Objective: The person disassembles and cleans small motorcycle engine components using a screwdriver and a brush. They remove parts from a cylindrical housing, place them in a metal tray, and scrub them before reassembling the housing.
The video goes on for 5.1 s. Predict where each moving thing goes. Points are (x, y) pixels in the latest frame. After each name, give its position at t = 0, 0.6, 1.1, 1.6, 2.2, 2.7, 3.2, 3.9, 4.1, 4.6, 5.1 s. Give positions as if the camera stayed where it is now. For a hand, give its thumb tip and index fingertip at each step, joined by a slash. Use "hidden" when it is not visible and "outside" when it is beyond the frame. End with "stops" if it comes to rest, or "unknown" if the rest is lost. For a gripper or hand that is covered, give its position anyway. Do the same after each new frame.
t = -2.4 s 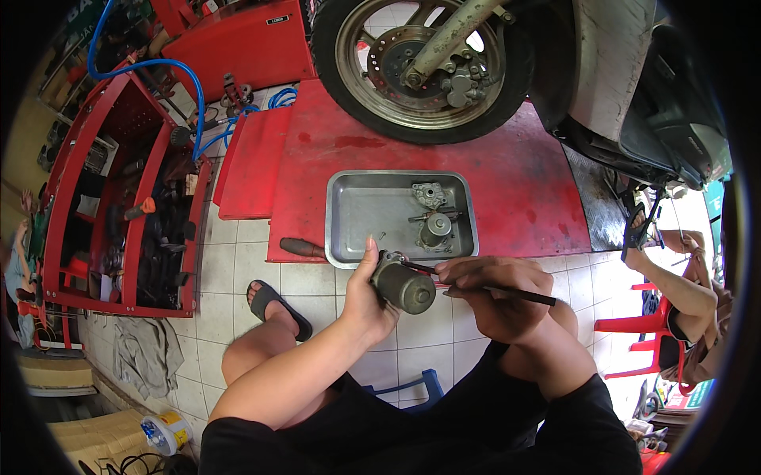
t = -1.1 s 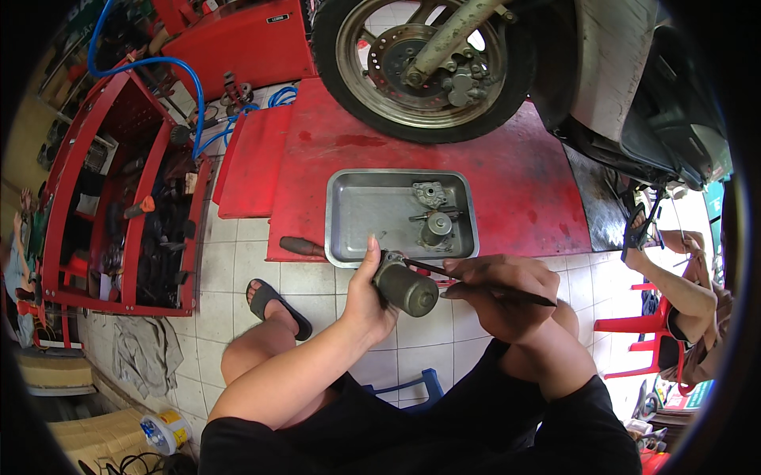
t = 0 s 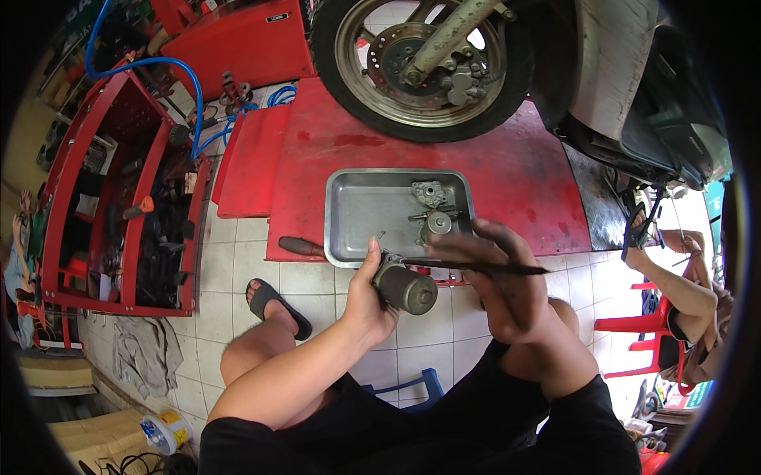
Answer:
cylindrical metal starter motor housing: (404, 286) (406, 289) (407, 289) (407, 291) (399, 289) (395, 285) (369, 260) (344, 239) (346, 240) (358, 253) (354, 239)
long dark screwdriver shaft: (476, 266) (479, 268) (477, 274) (476, 290) (478, 306) (478, 299) (495, 187) (407, 247) (399, 240) (389, 233) (395, 235)
left hand: (361, 240)/(400, 253) (369, 242)/(399, 254) (367, 242)/(400, 255) (368, 240)/(406, 257) (357, 237)/(402, 258) (352, 235)/(394, 254) (321, 218)/(364, 233) (288, 206)/(333, 216) (287, 206)/(331, 216) (296, 213)/(350, 220) (291, 199)/(350, 205)
right hand: (461, 274)/(469, 227) (463, 272)/(460, 256) (450, 273)/(448, 251) (451, 289)/(437, 269) (452, 297)/(441, 297) (446, 291)/(434, 286) (476, 202)/(472, 192) (409, 258)/(418, 251) (398, 250)/(401, 239) (382, 242)/(392, 234) (399, 245)/(396, 236)

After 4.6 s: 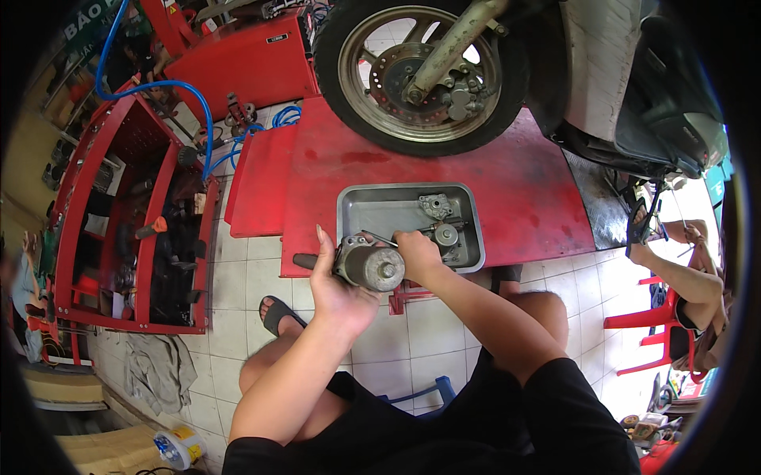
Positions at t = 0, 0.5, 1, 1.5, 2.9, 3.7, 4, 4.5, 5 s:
cylindrical metal starter motor housing: (371, 266) (367, 253) (362, 254) (387, 258) (400, 252) (395, 257) (399, 263) (419, 267) (417, 270)
long dark screwdriver shaft: (398, 246) (404, 248) (411, 232) (411, 214) (437, 261) (423, 255) (425, 253) (545, 197) (484, 233)
left hand: (311, 230)/(363, 235) (306, 217)/(361, 221) (298, 224)/(361, 220) (338, 220)/(397, 220) (378, 234)/(408, 228) (373, 239)/(402, 234) (371, 243)/(409, 240) (374, 243)/(413, 244) (379, 243)/(416, 245)
right hand: (392, 255)/(401, 247) (409, 258)/(405, 249) (400, 253)/(398, 239) (398, 226)/(405, 222) (430, 270)/(430, 263) (414, 266)/(420, 254) (409, 267)/(419, 254) (508, 209)/(508, 197) (453, 247)/(451, 238)

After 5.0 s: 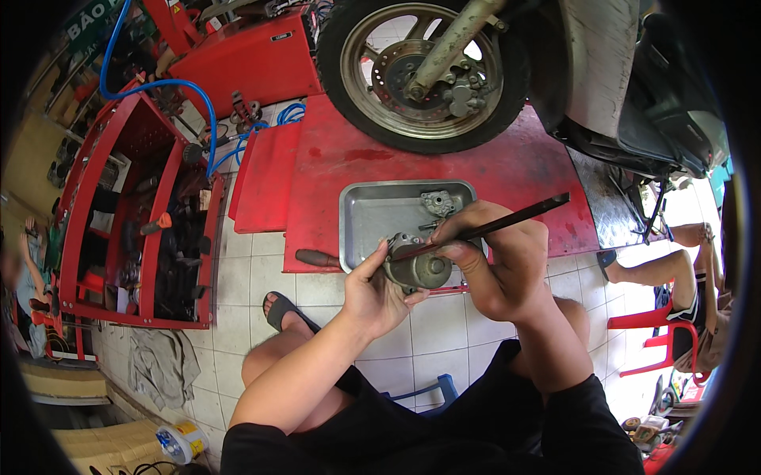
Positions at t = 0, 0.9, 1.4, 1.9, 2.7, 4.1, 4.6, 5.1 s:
cylindrical metal starter motor housing: (417, 266) (413, 268) (388, 263) (385, 262) (400, 263) (410, 258) (416, 260) (410, 258)
long dark screwdriver shaft: (482, 228) (468, 236) (425, 224) (429, 226) (447, 224) (455, 218) (467, 221) (460, 225)
left hand: (380, 239)/(417, 241) (374, 238)/(412, 242) (364, 242)/(395, 240) (366, 239)/(399, 236) (373, 239)/(405, 241) stops
right hand: (450, 242)/(448, 233) (441, 250)/(437, 241) (406, 242)/(418, 216) (411, 235)/(420, 216) (428, 239)/(436, 226) (448, 227)/(442, 191) (456, 231)/(454, 185) (456, 236)/(447, 203)

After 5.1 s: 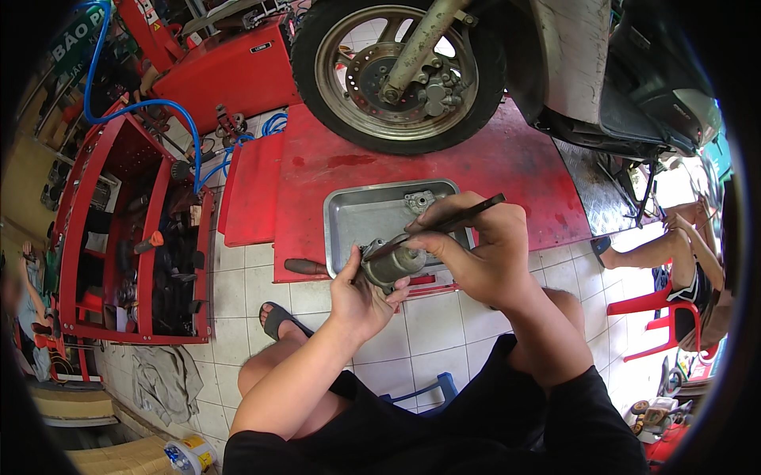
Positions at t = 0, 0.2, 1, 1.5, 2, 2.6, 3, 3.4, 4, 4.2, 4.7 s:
cylindrical metal starter motor housing: (394, 261) (393, 263) (393, 268) (360, 279) (363, 275) (389, 264) (397, 258) (372, 257) (381, 263) (384, 265) hidden
long dark screwdriver shaft: (434, 227) (432, 233) (445, 229) (400, 233) (410, 244) (458, 241) (458, 238) (436, 220) (414, 227) (440, 220) (447, 215)
left hand: (351, 244)/(391, 245) (351, 243)/(392, 243) (360, 247)/(394, 251) (349, 247)/(376, 246) (347, 243)/(376, 240) (355, 238)/(392, 242) (356, 236)/(391, 242) (345, 235)/(374, 235) (371, 231)/(391, 238) (373, 238)/(394, 244) (357, 258)/(382, 272)
right hand: (431, 238)/(418, 207) (417, 242)/(413, 209) (420, 252)/(418, 203) (393, 250)/(400, 245) (390, 261)/(394, 237) (431, 249)/(420, 242) (430, 241)/(426, 237) (416, 231)/(417, 226) (407, 239)/(404, 217) (435, 230)/(430, 214) (451, 224)/(455, 222)

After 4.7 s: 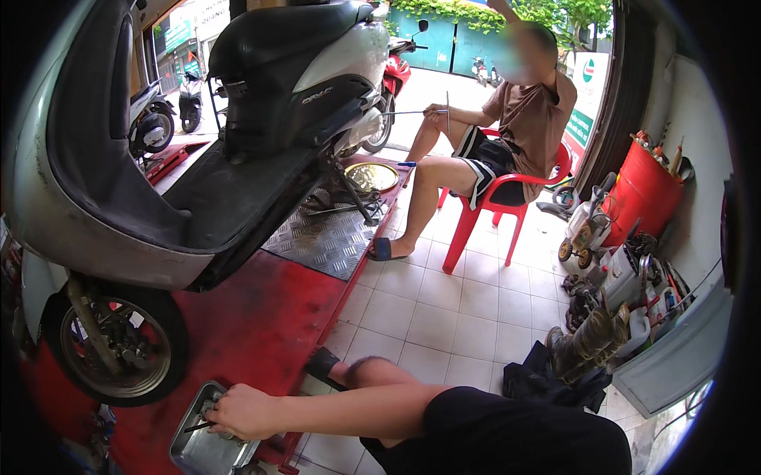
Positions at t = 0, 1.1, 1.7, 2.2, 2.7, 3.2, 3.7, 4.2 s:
long dark screwdriver shaft: (210, 424) (203, 426) (227, 428) (244, 439) (244, 433) (268, 432) (242, 455) (240, 454)
left hand: outside/(243, 470) outside/(234, 472) outside outside/(227, 470) outside/(207, 460) outside/(195, 474) outside outside
right hand: (215, 430)/(223, 419) (210, 434)/(220, 423) (237, 433)/(246, 422) (256, 441)/(259, 430) (258, 438)/(254, 427) (272, 436)/(275, 428) (252, 458)/(249, 449) (249, 455)/(246, 451)

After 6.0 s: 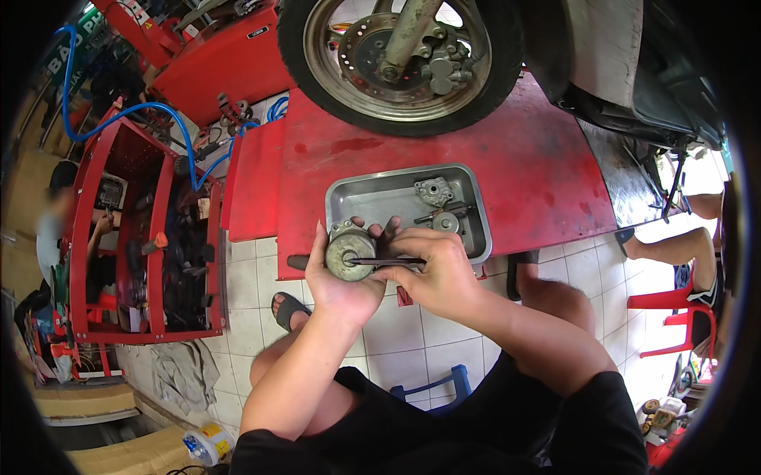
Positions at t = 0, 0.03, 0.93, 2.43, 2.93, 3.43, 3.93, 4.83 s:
cylindrical metal starter motor housing: (351, 252) (350, 252) (355, 255) (352, 254) (357, 253) (358, 250) (348, 255) (376, 255)
long dark screwdriver shaft: (392, 261) (393, 261) (382, 277) (404, 266) (401, 240) (408, 230) (382, 239) (450, 265)
left hand: (320, 224)/(359, 222) (320, 225)/(358, 222) (319, 233)/(354, 227) (318, 238)/(355, 230) (328, 241)/(363, 229) (325, 234)/(364, 224) (324, 235)/(353, 220) (335, 240)/(370, 229)
right hand: (383, 274)/(387, 252) (383, 274)/(387, 252) (390, 277)/(395, 252) (396, 276)/(394, 251) (402, 262)/(402, 236) (398, 259)/(406, 238) (379, 273)/(387, 238) (435, 270)/(425, 257)

